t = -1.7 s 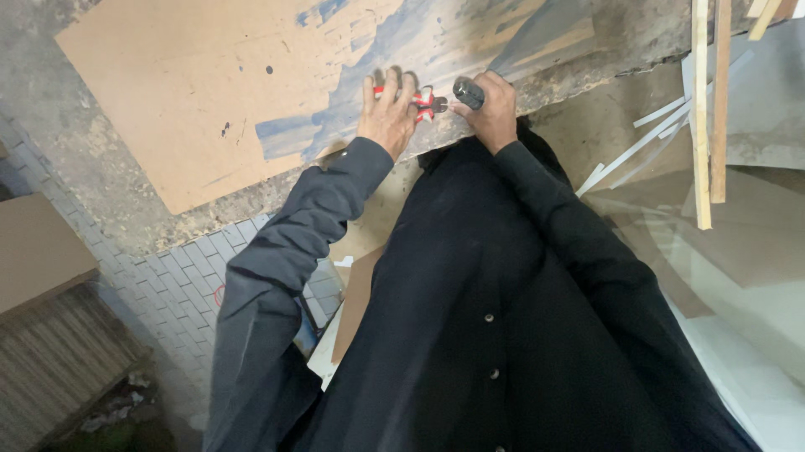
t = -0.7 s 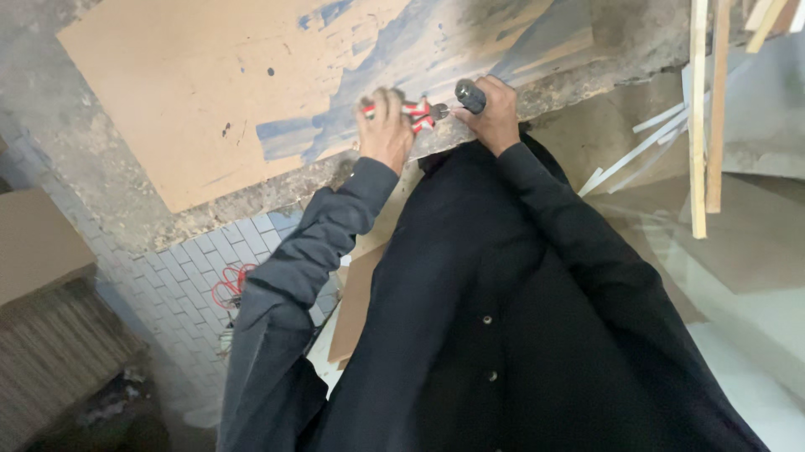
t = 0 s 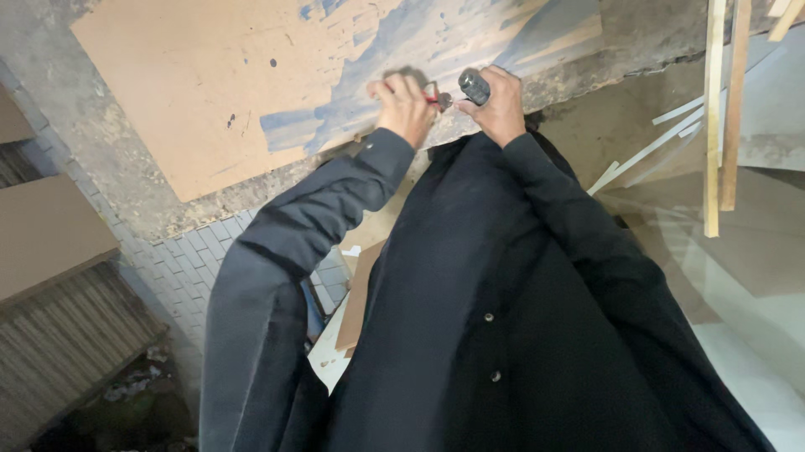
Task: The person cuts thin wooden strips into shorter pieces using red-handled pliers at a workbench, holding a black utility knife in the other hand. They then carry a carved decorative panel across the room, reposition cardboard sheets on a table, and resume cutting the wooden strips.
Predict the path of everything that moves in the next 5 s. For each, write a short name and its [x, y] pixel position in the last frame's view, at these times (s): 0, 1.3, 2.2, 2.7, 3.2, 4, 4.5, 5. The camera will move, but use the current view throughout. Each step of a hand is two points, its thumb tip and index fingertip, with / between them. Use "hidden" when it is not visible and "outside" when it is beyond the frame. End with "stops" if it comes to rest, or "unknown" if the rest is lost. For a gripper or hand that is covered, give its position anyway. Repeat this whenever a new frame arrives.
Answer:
red-handled pliers: [431, 98] [435, 122] [489, 143] [446, 138] [372, 161] [371, 147] [356, 115] [454, 82]
black utility knife: [474, 87] [484, 80] [566, 100] [621, 36] [668, 22] [766, 32] [588, 45] [540, 47]
long thin wooden strip: hidden hidden hidden hidden [396, 127] [397, 149] [323, 124] [338, 121]
left hand: [420, 108]/[408, 98] [426, 150]/[426, 141] [471, 171]/[482, 150] [430, 171]/[437, 146] [393, 170]/[386, 155] [372, 159]/[362, 157] [360, 139]/[358, 119] [448, 101]/[439, 91]
right hand: [457, 107]/[472, 86] [463, 102]/[475, 75] [536, 126]/[553, 116] [582, 53]/[619, 29] [612, 65]/[647, 40] [690, 69]/[740, 43] [543, 65]/[570, 49] [514, 70]/[535, 56]

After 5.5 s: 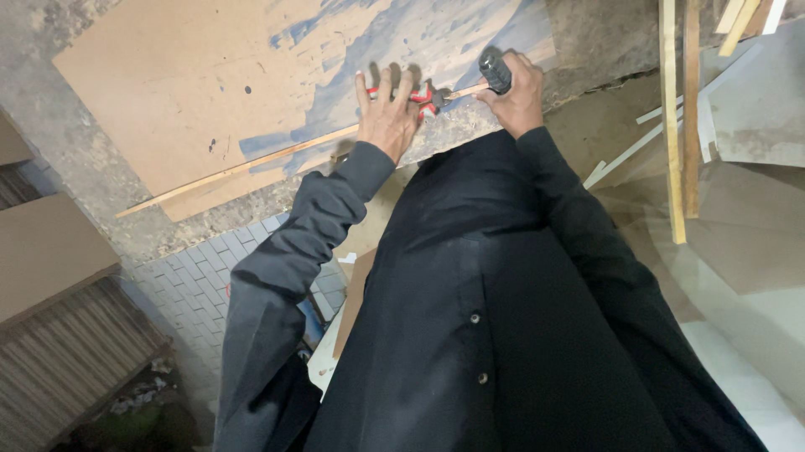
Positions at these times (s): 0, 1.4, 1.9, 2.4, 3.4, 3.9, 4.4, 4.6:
red-handled pliers: [421, 98] [430, 109] [436, 121] [436, 129] [418, 92] [426, 82] [423, 86] [427, 82]
long thin wooden strip: [314, 142] [301, 144] [302, 143] [253, 61] [257, 90] [263, 96] stops
left hand: [417, 120]/[407, 112] [416, 129]/[410, 103] [436, 142]/[419, 126] [443, 161]/[432, 130] [412, 115]/[412, 104] [417, 103]/[420, 92] [412, 110]/[414, 100] [414, 98]/[417, 89]

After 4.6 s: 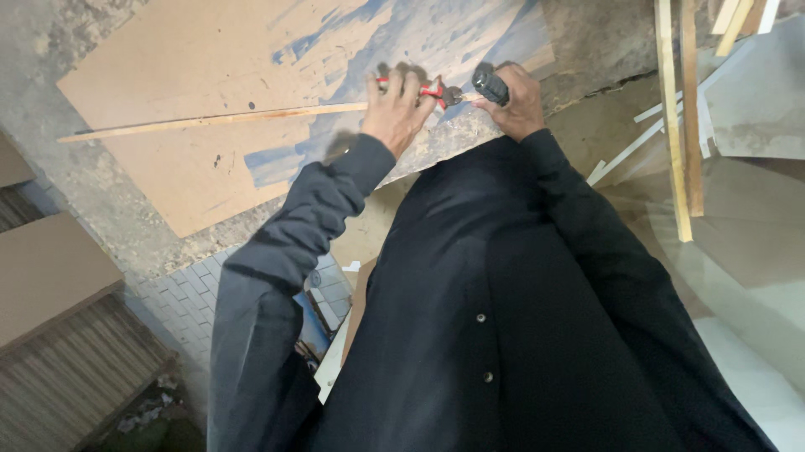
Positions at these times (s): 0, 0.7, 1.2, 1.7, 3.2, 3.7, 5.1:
red-handled pliers: [430, 92] [445, 119] [467, 126] [384, 207] [367, 136] [422, 130] [369, 185]
black utility knife: [489, 85] [490, 84] [486, 90] [498, 85] [765, 130] [472, 96] outside
long thin wooden strip: [274, 114] [291, 141] [258, 131] [294, 77] outside outside outside
left hand: [418, 108]/[420, 99] [439, 148]/[425, 119] [470, 140]/[469, 138] [388, 229]/[380, 201] [379, 148]/[364, 142] [416, 157]/[419, 135] [377, 211]/[366, 190]
right hand: [473, 105]/[491, 86] [476, 101]/[495, 80] [479, 100]/[497, 76] [477, 96]/[498, 79] [729, 92]/[744, 102] [466, 96]/[460, 96] outside

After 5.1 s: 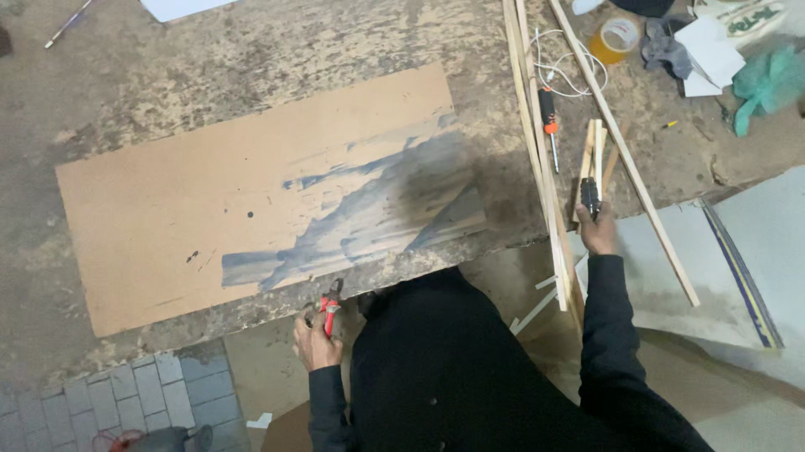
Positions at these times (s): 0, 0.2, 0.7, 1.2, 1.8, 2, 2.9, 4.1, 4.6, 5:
red-handled pliers: [330, 308] [334, 305] [350, 308] [352, 310] [330, 325] [328, 326] [329, 344] [280, 366] [251, 373] [264, 374]
black utility knife: [590, 197] [603, 185] [565, 162] [556, 162] stops
left hand: [332, 333]/[326, 311] [333, 334]/[331, 309] [348, 337]/[346, 314] [351, 339]/[349, 316] [333, 353]/[327, 330] [332, 355]/[326, 331] [333, 367]/[326, 348] [286, 388]/[277, 371] [260, 392]/[249, 376] [274, 391]/[261, 377]
right hand: [576, 200]/[589, 202] [591, 189]/[598, 193] [564, 176]/[572, 166] [417, 269]/[417, 226] [399, 259]/[395, 248] [402, 264]/[398, 261] [341, 290]/[322, 263] [323, 272]/[317, 271] [320, 274]/[310, 269] [325, 275]/[316, 273]

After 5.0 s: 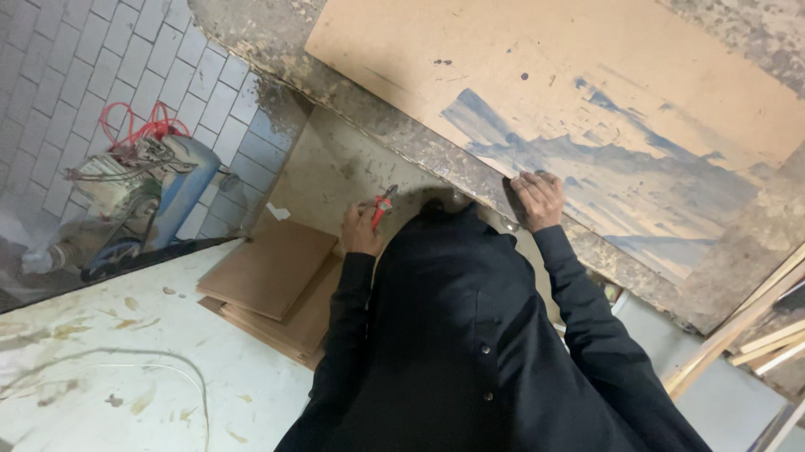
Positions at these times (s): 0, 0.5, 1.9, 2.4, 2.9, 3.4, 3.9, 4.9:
red-handled pliers: [380, 206] [369, 176] [284, 78] [286, 73] [418, 141] [621, 288] outside outside
carved decorative panel with plain paint-smeared back: [560, 94] [560, 94] [560, 94] [560, 94] [560, 94] [560, 94] [555, 95] outside
left hand: [375, 225]/[377, 206] [364, 198]/[365, 178] [283, 112]/[290, 91] [284, 107]/[290, 86] [398, 156]/[418, 144] [469, 179]/[492, 147] [481, 178]/[494, 139] outside
right hand: [515, 189]/[514, 181] [433, 171]/[434, 138] [336, 77]/[330, 61] [375, 74]/[380, 67] [435, 159]/[432, 142] [659, 290]/[645, 283] outside [715, 215]/[696, 193]

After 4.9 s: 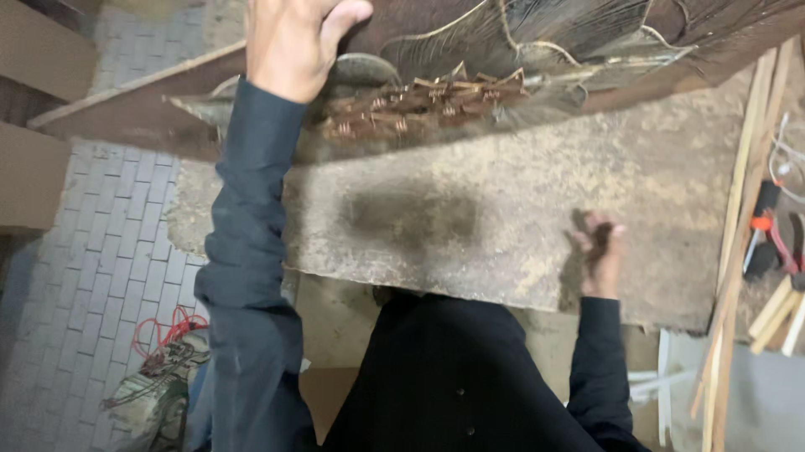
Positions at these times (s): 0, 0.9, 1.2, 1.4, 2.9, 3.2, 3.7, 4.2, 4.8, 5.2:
carved decorative panel with plain paint-smeared back: [421, 75] [130, 220] [59, 254] [33, 274] outside outside outside outside outside outside
left hand: [356, 17]/[352, 0] [25, 362]/[39, 359] [14, 389]/[38, 378] [19, 392]/[50, 386] outside outside outside outside outside outside
right hand: [625, 224]/[604, 211] [272, 163]/[260, 162] [198, 190]/[191, 192] [169, 198]/[163, 201] [63, 304]/[76, 297] [60, 243]/[56, 235] [132, 181]/[143, 170] [64, 119]/[71, 110] [38, 75]/[49, 65] outside

